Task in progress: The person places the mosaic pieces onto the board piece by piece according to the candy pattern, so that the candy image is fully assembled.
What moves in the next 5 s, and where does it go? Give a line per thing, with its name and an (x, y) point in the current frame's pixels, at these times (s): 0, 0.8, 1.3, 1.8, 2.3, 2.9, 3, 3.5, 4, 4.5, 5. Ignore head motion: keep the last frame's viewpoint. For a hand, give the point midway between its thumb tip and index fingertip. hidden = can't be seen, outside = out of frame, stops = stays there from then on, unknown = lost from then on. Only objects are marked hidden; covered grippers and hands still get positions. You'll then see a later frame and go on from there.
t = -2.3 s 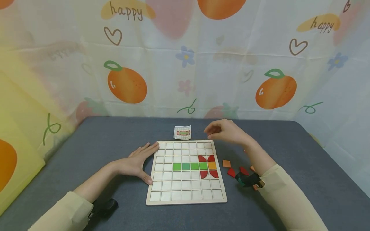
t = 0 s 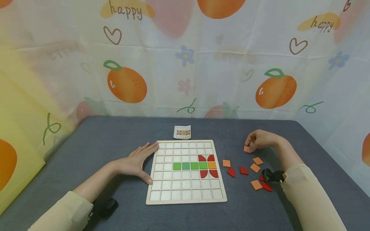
orange square tile: (247, 149) (246, 147) (236, 143) (216, 147) (201, 151) (193, 156) stops
right hand: (242, 149) (240, 145) (231, 141) (212, 145) (197, 148) (189, 153) (189, 153) (189, 155) (189, 156) (190, 154) (199, 150)

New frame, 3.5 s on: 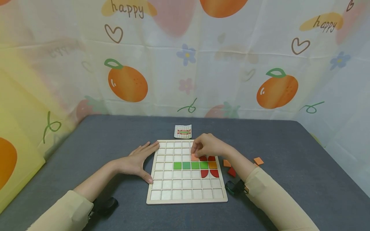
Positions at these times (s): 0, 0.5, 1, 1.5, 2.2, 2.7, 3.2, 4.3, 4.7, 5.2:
orange square tile: (227, 164) (227, 164) (227, 164) (227, 164) (227, 164) (227, 164) (227, 163) (226, 161) (224, 156) (218, 148)
right hand: (190, 155) (190, 156) (191, 154) (200, 150) (216, 152) (223, 155) (225, 160) (223, 160) (219, 154) (211, 146)

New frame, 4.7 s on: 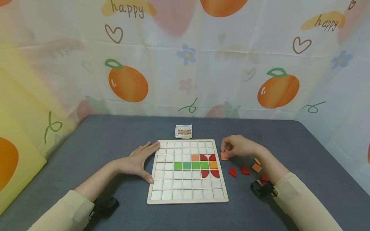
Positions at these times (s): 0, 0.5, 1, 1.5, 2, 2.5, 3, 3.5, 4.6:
orange square tile: (224, 156) (218, 148) (206, 148) (193, 149) (185, 151) (186, 157) stops
right hand: (220, 154) (212, 146) (199, 147) (187, 146) (180, 148) (181, 154) (181, 155) (182, 156) (197, 145)

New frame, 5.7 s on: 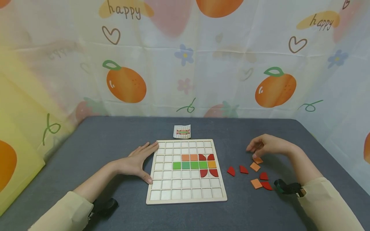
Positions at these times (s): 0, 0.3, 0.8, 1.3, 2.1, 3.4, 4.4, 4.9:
orange square tile: (258, 160) (258, 160) (257, 159) (257, 156) (242, 151) (198, 166) (196, 173) (196, 173)
right hand: (245, 153) (249, 157) (251, 160) (251, 157) (235, 148) (192, 164) (191, 172) (190, 171)

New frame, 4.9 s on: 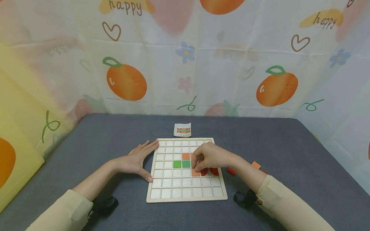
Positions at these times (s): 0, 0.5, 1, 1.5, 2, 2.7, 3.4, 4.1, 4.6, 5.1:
orange square tile: (256, 165) (256, 165) (256, 165) (256, 165) (256, 166) (256, 165) (253, 156) (214, 154) (193, 158) (184, 167)
right hand: (191, 170) (199, 161) (220, 156) (244, 159) (250, 160) (250, 165) (246, 155) (208, 153) (188, 156) (179, 165)

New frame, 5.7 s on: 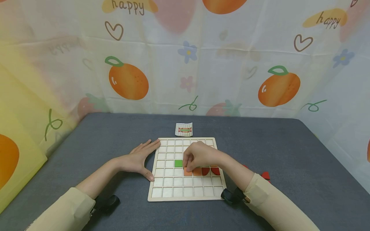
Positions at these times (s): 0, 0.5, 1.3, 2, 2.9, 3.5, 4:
right hand: (182, 169) (182, 170) (186, 158) (214, 153) (239, 165) stops

